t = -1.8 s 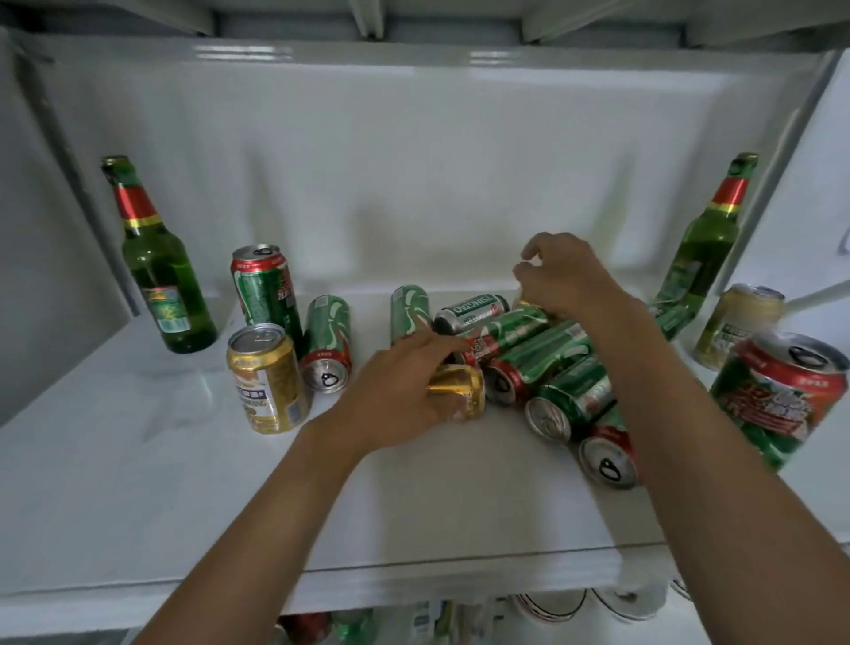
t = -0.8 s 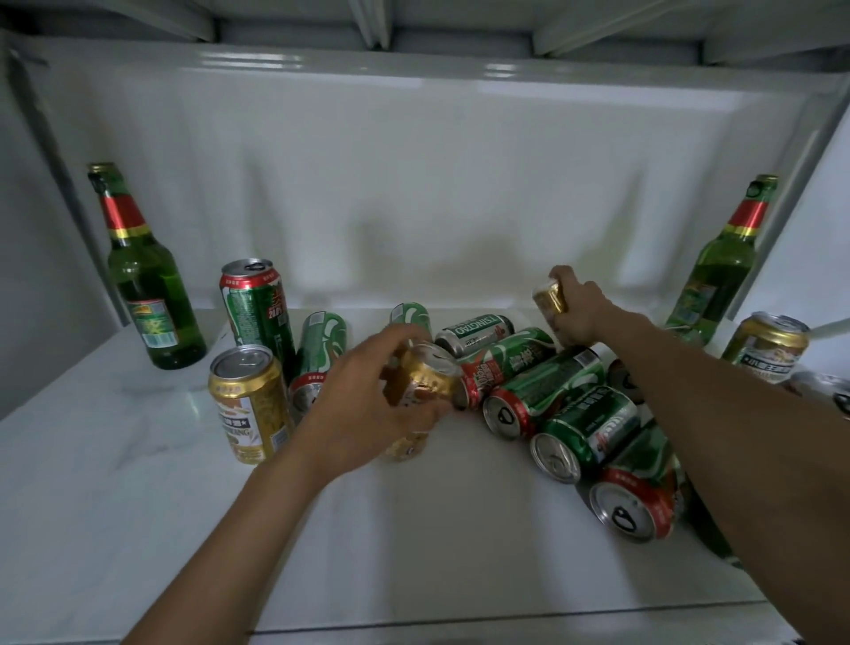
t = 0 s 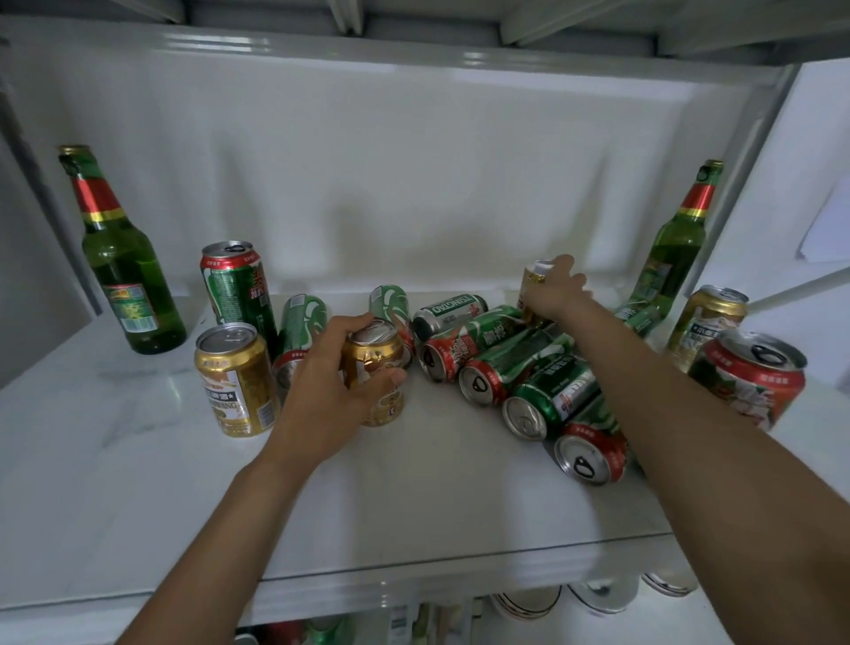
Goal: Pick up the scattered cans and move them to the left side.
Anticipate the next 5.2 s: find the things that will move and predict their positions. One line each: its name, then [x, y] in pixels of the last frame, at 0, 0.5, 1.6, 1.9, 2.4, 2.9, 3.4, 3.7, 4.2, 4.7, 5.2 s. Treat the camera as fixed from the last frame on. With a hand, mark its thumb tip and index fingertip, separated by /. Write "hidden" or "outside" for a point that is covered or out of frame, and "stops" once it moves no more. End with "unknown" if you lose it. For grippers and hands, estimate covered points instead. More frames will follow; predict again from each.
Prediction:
short green Tsingtao can: [551, 398] [551, 398] [525, 425] [432, 475] [166, 448] [11, 453] [19, 427] [36, 418] [64, 416] stops
tall green can with red top: [596, 443] [596, 443] [602, 437] [562, 448] [401, 438] [143, 399] [119, 384] [127, 385] [137, 381] stops
tall green can with red top: [473, 342] [473, 342] [473, 342] [473, 342] [473, 342] [473, 342] [473, 342] [473, 342] [488, 349] [503, 357] [512, 358]
tall green can with red top: [515, 363] [515, 363] [515, 363] [515, 363] [515, 363] [515, 363] [515, 363] [515, 363] [515, 363] [560, 394] [577, 400]
left hand: [401, 374]/[379, 323] [515, 445]/[534, 370] [491, 471]/[535, 404] [406, 505]/[455, 422] [158, 434]/[180, 416] [22, 408]/[32, 426] [36, 379]/[43, 400] [54, 370]/[75, 383] [3, 342]/[23, 303] [478, 397]/[517, 347] [490, 401]/[501, 339]
right hand: [526, 289]/[552, 264] [545, 441]/[557, 399] [616, 509]/[555, 424] [550, 511]/[547, 393] [412, 426]/[404, 345] [106, 360]/[135, 310] [68, 352]/[103, 318] [83, 359]/[124, 334] [353, 313]/[340, 285] [517, 435]/[508, 346] [543, 440]/[522, 383]

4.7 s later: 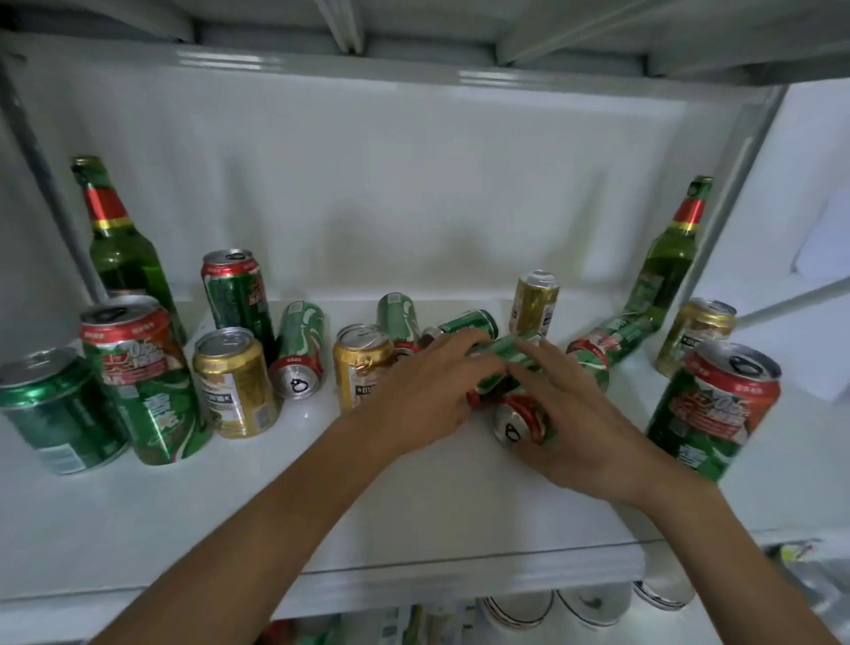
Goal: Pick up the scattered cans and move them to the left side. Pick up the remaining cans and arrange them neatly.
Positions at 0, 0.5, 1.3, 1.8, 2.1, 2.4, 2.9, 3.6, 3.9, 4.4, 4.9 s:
tall green can with red top: [494, 364] [505, 367] [448, 326] [69, 421] outside [2, 450] outside [6, 446] stops
tall green can with red top: [547, 402] [566, 408] [528, 384] [281, 413] [168, 424] [171, 421] [172, 419] [211, 406] stops
tall green can with red top: [398, 322] [398, 322] [398, 322] [398, 322] [398, 322] [398, 322] [398, 322] [398, 322] [398, 322] [402, 341] [399, 346]
left hand: [468, 403]/[506, 355] [481, 408]/[493, 347] [474, 317]/[450, 247] [97, 354]/[95, 288] outside [24, 371]/[3, 332] [11, 384]/[5, 334] [434, 347]/[427, 304] [435, 346]/[423, 312] [428, 365]/[398, 339] [421, 352]/[396, 343]
right hand: [505, 442]/[498, 354] [531, 447]/[512, 391] [511, 365]/[530, 305] [270, 387]/[284, 332] [134, 394]/[184, 337] [131, 389]/[186, 335] [135, 405]/[195, 330] [483, 362]/[477, 330] [466, 368]/[459, 309] [488, 349]/[484, 299] [457, 307]/[484, 328]

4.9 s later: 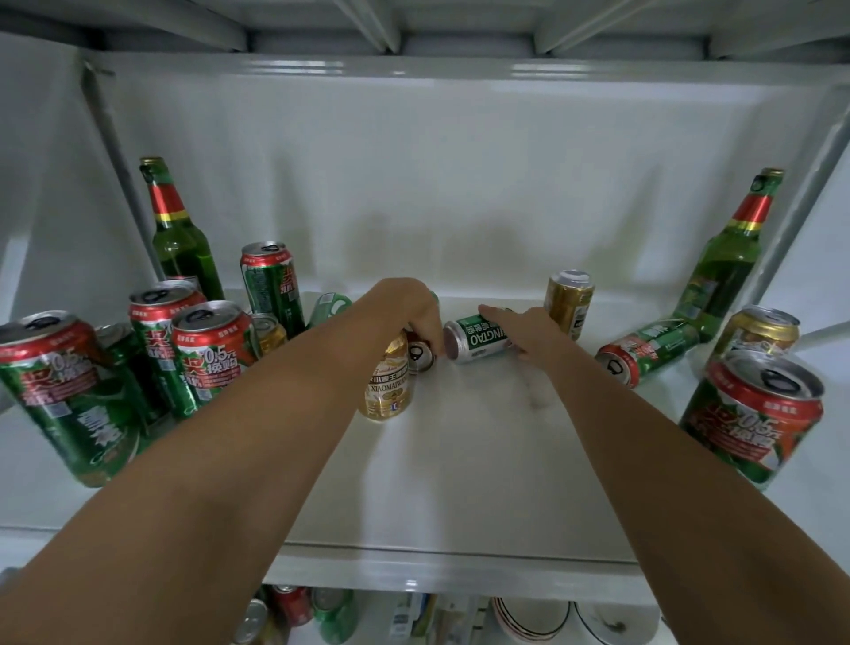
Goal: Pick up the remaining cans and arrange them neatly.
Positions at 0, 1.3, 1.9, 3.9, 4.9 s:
tall green can with red top: [421, 340] [383, 233] [306, 276] [322, 385] [322, 385]
short green Tsingtao can: [478, 336] [471, 266] [410, 352] [398, 407] [398, 407]
tall green can with red top: [647, 351] [647, 351] [647, 351] [647, 351] [631, 358]
left hand: [439, 347]/[416, 337] [402, 188]/[389, 145] [313, 208]/[314, 154] [391, 246]/[393, 242] [337, 324]/[378, 315]
right hand: [481, 305]/[511, 327] [453, 261]/[495, 219] [385, 362]/[419, 297] [744, 228]/[704, 242] [628, 385]/[590, 349]

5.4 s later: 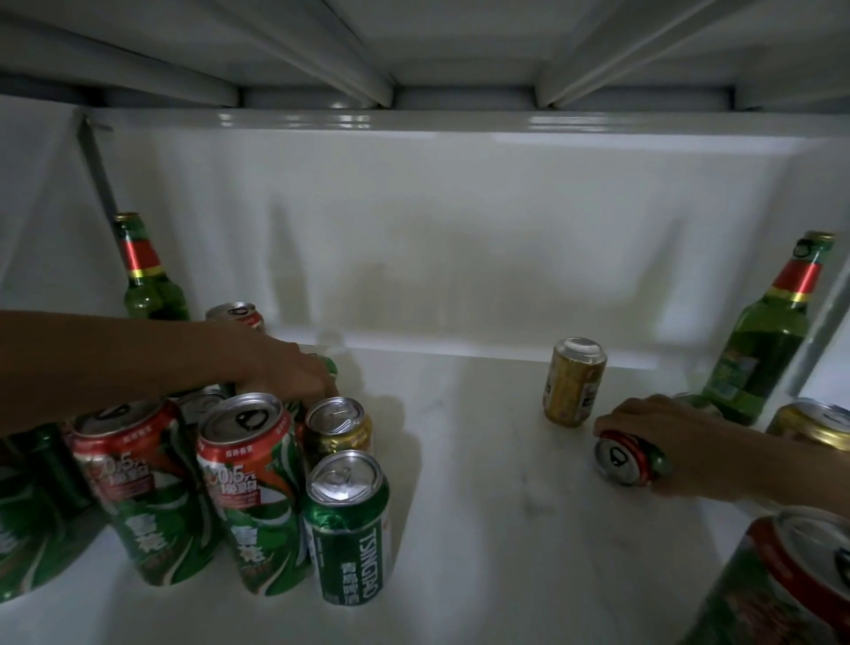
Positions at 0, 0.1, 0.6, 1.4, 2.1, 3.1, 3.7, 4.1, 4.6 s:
tall green can with red top: [320, 382] [322, 381] [332, 380] [352, 372] [363, 373] stops
tall green can with red top: [647, 450] [648, 452] [654, 415] [483, 379] [451, 391] [462, 384] [462, 384] [462, 384] [463, 398]
tall green can with red top: [784, 585] [784, 585] [784, 585] [784, 585] [784, 585] [784, 585] [784, 585] [784, 585] [768, 640]
right hand: [638, 482]/[585, 418] [640, 477]/[587, 419] [632, 440]/[607, 363] [489, 366]/[481, 330] [468, 381]/[453, 330] outside outside outside outside/[838, 572]

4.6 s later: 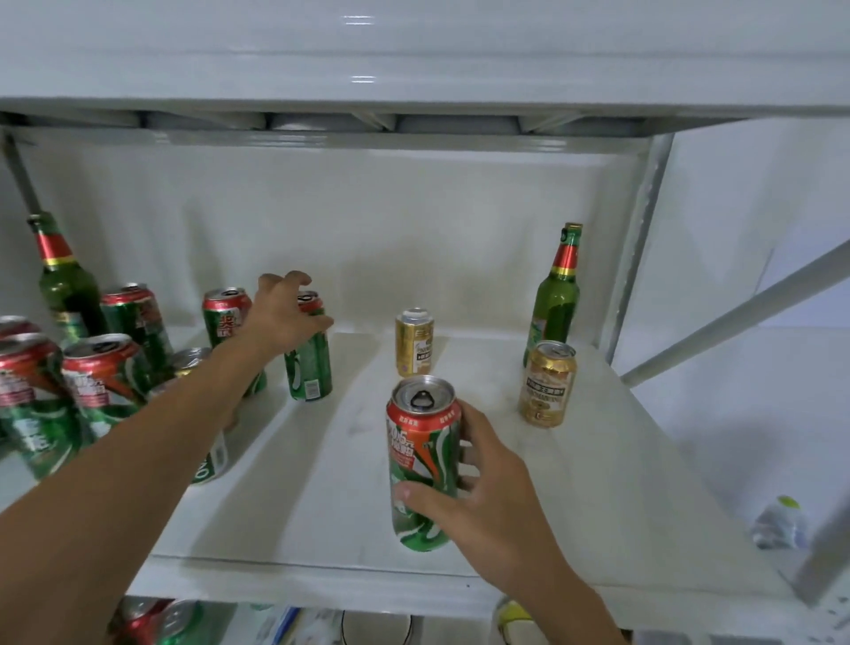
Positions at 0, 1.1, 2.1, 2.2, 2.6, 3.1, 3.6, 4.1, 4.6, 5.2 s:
tall green can with red top: [35, 404] [35, 404] [35, 404] [35, 404] [35, 404] [54, 407] [66, 405] [78, 392] [389, 433] [484, 422]
tall green can with red top: [112, 386] [112, 386] [112, 386] [112, 386] [112, 386] [124, 407] [120, 410] [215, 422] [591, 561] [711, 505]
tall green can with red top: [307, 348] [481, 387] [476, 393] stops
tall green can with red top: [424, 463] [611, 397] hidden hidden hidden hidden hidden [614, 380] stops
left hand: [331, 321]/[309, 281] [509, 379]/[501, 324] [277, 446]/[222, 352] [205, 452]/[151, 357] outside [33, 386]/[14, 336] [21, 394]/outside outside [320, 439]/[319, 345] [485, 421]/[485, 346]
right hand: [395, 493]/[430, 404] [584, 403]/[634, 361] unknown

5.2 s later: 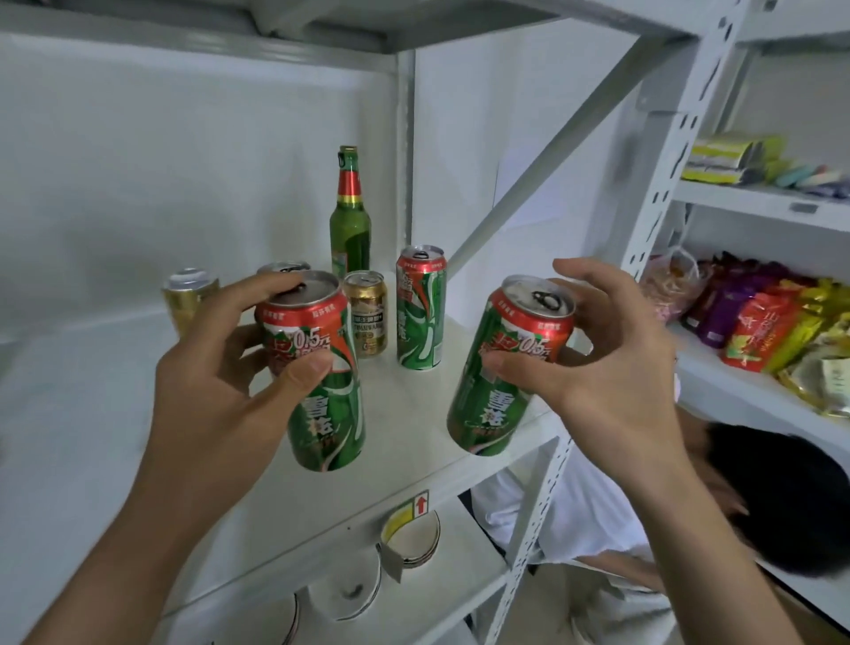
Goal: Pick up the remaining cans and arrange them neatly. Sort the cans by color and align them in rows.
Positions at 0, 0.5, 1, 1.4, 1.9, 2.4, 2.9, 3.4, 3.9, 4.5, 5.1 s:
tall green can with red top: [315, 371] [356, 349] [353, 353] [350, 356] [356, 350] stops
tall green can with red top: [509, 366] [446, 346] [395, 356] [397, 356] [403, 362] hidden hidden hidden hidden hidden hidden
left hand: [322, 362]/[297, 281] [391, 319]/[353, 269] [381, 322]/[343, 275] [385, 329]/[347, 283] unknown
right hand: [487, 368]/[550, 274] [449, 336]/[476, 257] [408, 332]/[426, 262] [411, 332]/[437, 265] unknown

